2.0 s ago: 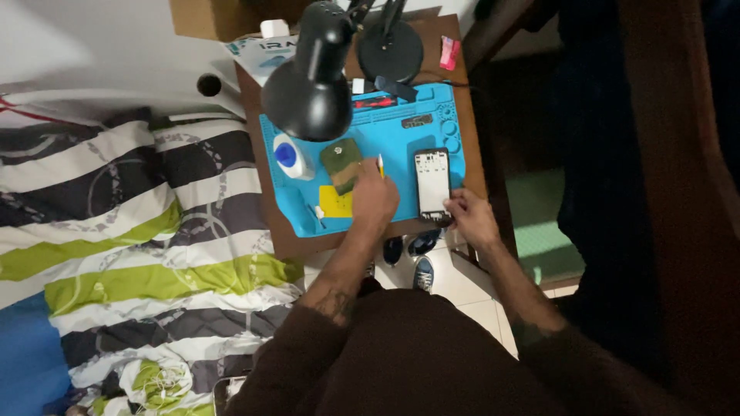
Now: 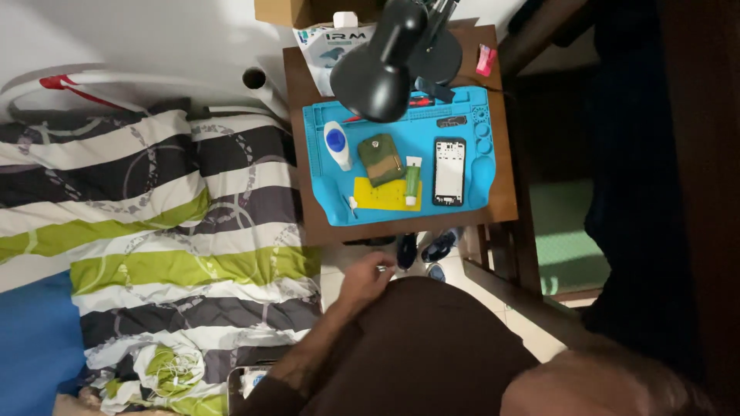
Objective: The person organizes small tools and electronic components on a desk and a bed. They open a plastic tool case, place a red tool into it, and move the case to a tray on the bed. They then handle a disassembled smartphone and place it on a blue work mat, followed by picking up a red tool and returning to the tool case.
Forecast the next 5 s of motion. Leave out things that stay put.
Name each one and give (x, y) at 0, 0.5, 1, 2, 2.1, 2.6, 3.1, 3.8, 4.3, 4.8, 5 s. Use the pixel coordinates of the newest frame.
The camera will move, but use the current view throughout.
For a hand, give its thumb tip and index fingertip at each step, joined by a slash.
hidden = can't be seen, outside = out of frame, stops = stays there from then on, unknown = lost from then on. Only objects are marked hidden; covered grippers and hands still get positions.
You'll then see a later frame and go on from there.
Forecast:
white bottle with blue cap: (338, 146) (338, 146) (338, 146) (338, 146) (338, 146) (292, 107) (292, 63) stops
red plastic pry tool: (353, 119) (353, 119) (353, 119) (353, 119) (353, 119) hidden hidden hidden (393, 147) (456, 216) (463, 231)
left hand: (394, 269)/(394, 262) (383, 277)/(384, 267) (406, 300)/(405, 294) (353, 214)/(325, 187) (353, 190)/(316, 147) (318, 135)/(295, 91) (312, 88)/(299, 51) (358, 129)/(357, 117) (393, 162)/(391, 158) (400, 150)/(397, 149) (406, 127)/(401, 123)

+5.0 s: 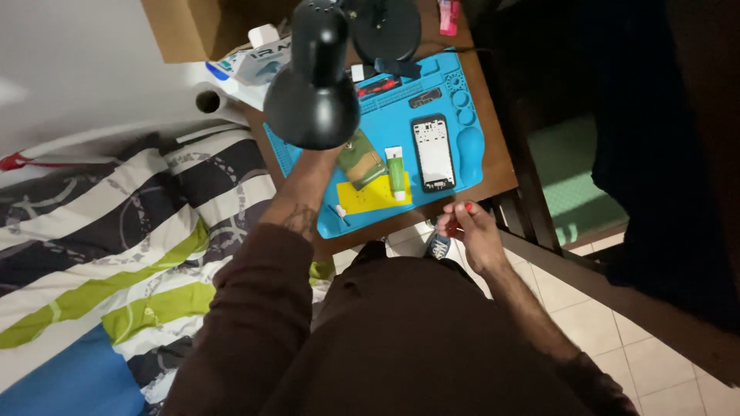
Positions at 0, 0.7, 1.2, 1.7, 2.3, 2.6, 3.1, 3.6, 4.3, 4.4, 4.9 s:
red plastic pry tool: (460, 216) (466, 220) (439, 190) (406, 188) (399, 204) (411, 207) (417, 206) (420, 208) (468, 217) (461, 226) (424, 280)
red and black screwdriver: (377, 87) (378, 95) (401, 187) (358, 181) (306, 139) hidden hidden hidden hidden (306, 137) (306, 137)
left hand: (376, 115)/(370, 112) (371, 111)/(364, 100) (382, 192)/(377, 186) (369, 183)/(355, 184) (314, 141)/(310, 134) (308, 133)/(298, 119) (310, 117)/(302, 108) (318, 114)/(312, 109) (325, 214)/(322, 210) (335, 229)/(334, 224) (423, 306)/(414, 295)
right hand: (458, 205)/(445, 209) (463, 212)/(451, 215) (422, 197)/(421, 179) (389, 185)/(384, 185) (380, 207)/(377, 202) (393, 207)/(391, 203) (402, 207)/(398, 204) (405, 207)/(401, 203) (466, 215)/(453, 213) (462, 212)/(446, 213) (420, 284)/(417, 287)

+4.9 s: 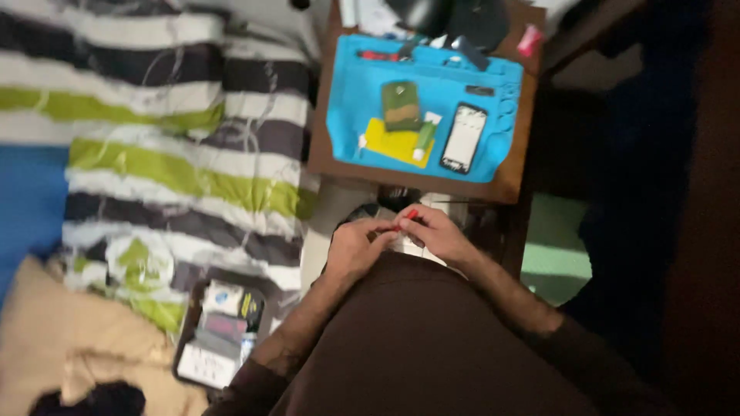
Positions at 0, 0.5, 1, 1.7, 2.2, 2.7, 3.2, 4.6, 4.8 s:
red plastic pry tool: (406, 220) (333, 283) (257, 345) (316, 335) (314, 330) (303, 328) (331, 334) (348, 315) (328, 314)
clear-lidded plastic tool case: (225, 327) (225, 327) (225, 327) (225, 327) (225, 327) (225, 327) (219, 326) (201, 336) (187, 347)
left hand: (395, 236)/(392, 225) (327, 305)/(323, 300) (252, 370)/(255, 362) (219, 343)/(217, 331) (206, 347)/(203, 345) (209, 370)/(200, 382) (223, 321)/(214, 344) (222, 320)/(198, 356) (211, 336)/(184, 364)
right hand: (401, 221)/(396, 224) (337, 284)/(327, 280) (262, 341)/(259, 333) (319, 334)/(317, 333) (319, 330)/(316, 327) (309, 328)/(305, 327) (332, 336)/(333, 333) (351, 315)/(348, 315) (334, 312)/(329, 315)

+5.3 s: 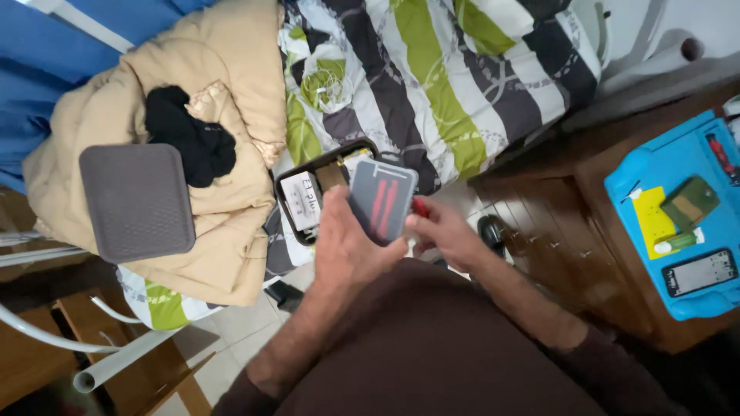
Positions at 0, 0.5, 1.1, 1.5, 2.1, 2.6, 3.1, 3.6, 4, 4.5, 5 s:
red plastic pry tool: (420, 208) (447, 230) (465, 253) (487, 280) (473, 256) (460, 266) (444, 271) (441, 269) (440, 265) (440, 265) (462, 237)
clear-lidded plastic tool case: (380, 201) (407, 254) (407, 266) (406, 255) (415, 272) (411, 264) stops
left hand: (412, 239)/(350, 190) (350, 232)/(408, 222) (354, 236)/(419, 231) (375, 237)/(407, 227) (370, 247)/(453, 240) (361, 232)/(435, 229) (362, 234)/(433, 235) (363, 231)/(429, 227) (362, 229)/(414, 228) (366, 231)/(421, 232) (360, 231)/(432, 234)
right hand: (404, 224)/(401, 212) (422, 246)/(422, 235) (432, 263)/(446, 263) (469, 287)/(441, 262) (463, 263)/(469, 216) (450, 262)/(451, 239) (434, 255)/(436, 242) (431, 261)/(437, 228) (437, 292)/(443, 251) (436, 287)/(440, 244) (450, 247)/(454, 242)

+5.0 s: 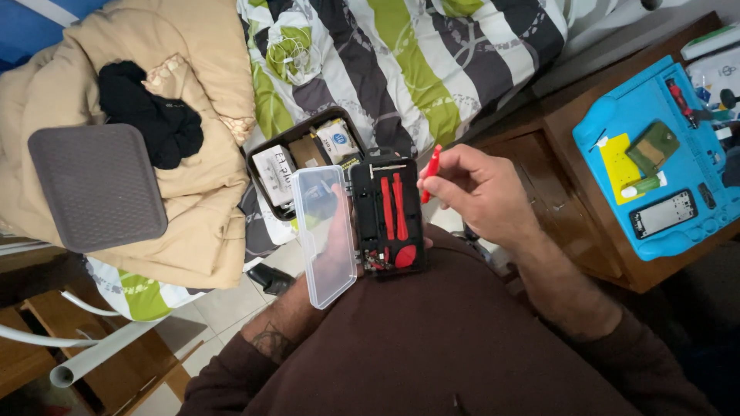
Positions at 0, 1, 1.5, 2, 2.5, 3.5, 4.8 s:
red plastic pry tool: (431, 173) (415, 205) (413, 204) (413, 198) (411, 199) (413, 204) (417, 191)
clear-lidded plastic tool case: (386, 217) (388, 215) (387, 215) (389, 211) (386, 210) (389, 214) (395, 202)
left hand: (333, 185)/(406, 185) (335, 182)/(404, 180) (336, 183)/(400, 187) (337, 180)/(398, 183) (336, 179)/(401, 183) (338, 181)/(406, 185) (362, 174)/(400, 174)
right hand: (420, 183)/(424, 180) (404, 201)/(411, 168) (407, 225)/(414, 179) (409, 220)/(409, 178) (411, 228)/(408, 186) (414, 215)/(416, 193) (417, 192)/(411, 159)

